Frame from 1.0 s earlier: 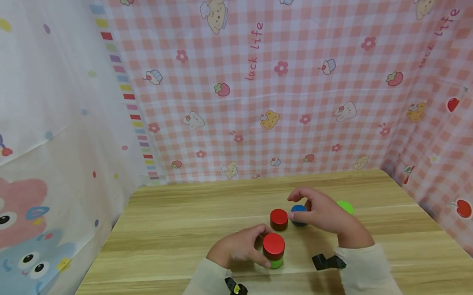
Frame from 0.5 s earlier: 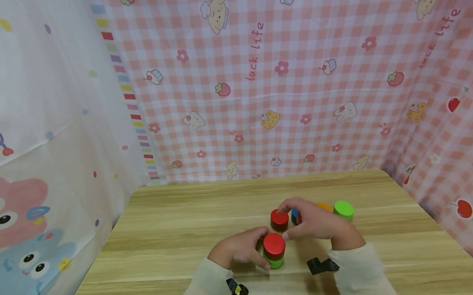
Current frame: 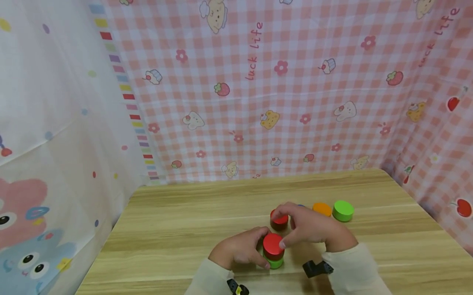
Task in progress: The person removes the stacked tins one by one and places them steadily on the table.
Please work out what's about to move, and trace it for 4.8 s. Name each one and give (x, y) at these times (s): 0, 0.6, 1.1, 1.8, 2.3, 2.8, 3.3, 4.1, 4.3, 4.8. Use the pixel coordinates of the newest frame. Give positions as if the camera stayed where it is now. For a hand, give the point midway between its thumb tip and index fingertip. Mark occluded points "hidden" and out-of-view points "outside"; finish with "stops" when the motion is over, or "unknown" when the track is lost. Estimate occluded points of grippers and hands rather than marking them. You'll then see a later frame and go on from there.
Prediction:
red round tin: (273, 246) (273, 246) (273, 245) (273, 244) (275, 243) (278, 239) (281, 234) (290, 221) (291, 218) (293, 210)
right hand: (274, 229) (271, 234) (267, 243) (271, 243) (272, 240) (275, 237) (277, 232) (285, 220) (286, 216) (288, 207)

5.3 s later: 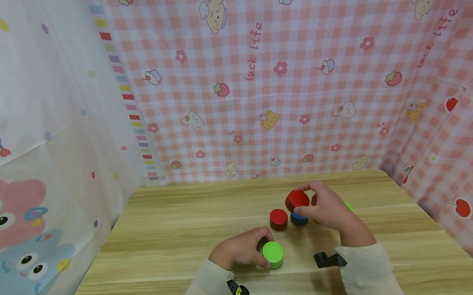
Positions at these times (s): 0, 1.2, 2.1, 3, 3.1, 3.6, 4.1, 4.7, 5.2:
red round tin: (297, 201) (323, 183) (342, 182) (350, 184) (350, 184) (354, 186) (358, 188) (365, 195) (367, 201)
right hand: (293, 197) (318, 178) (337, 177) (345, 179) (345, 179) (349, 180) (353, 183) (361, 189) (362, 195)

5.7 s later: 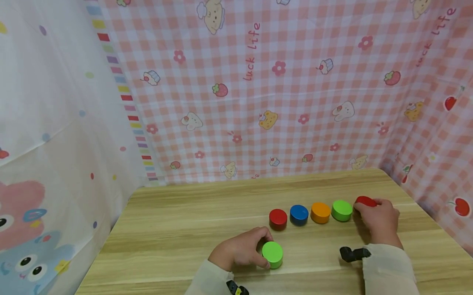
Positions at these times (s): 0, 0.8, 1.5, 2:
green round tin: (272, 255) (271, 254) (262, 231) (256, 223)
left hand: (268, 251) (268, 251) (261, 229) (255, 220)

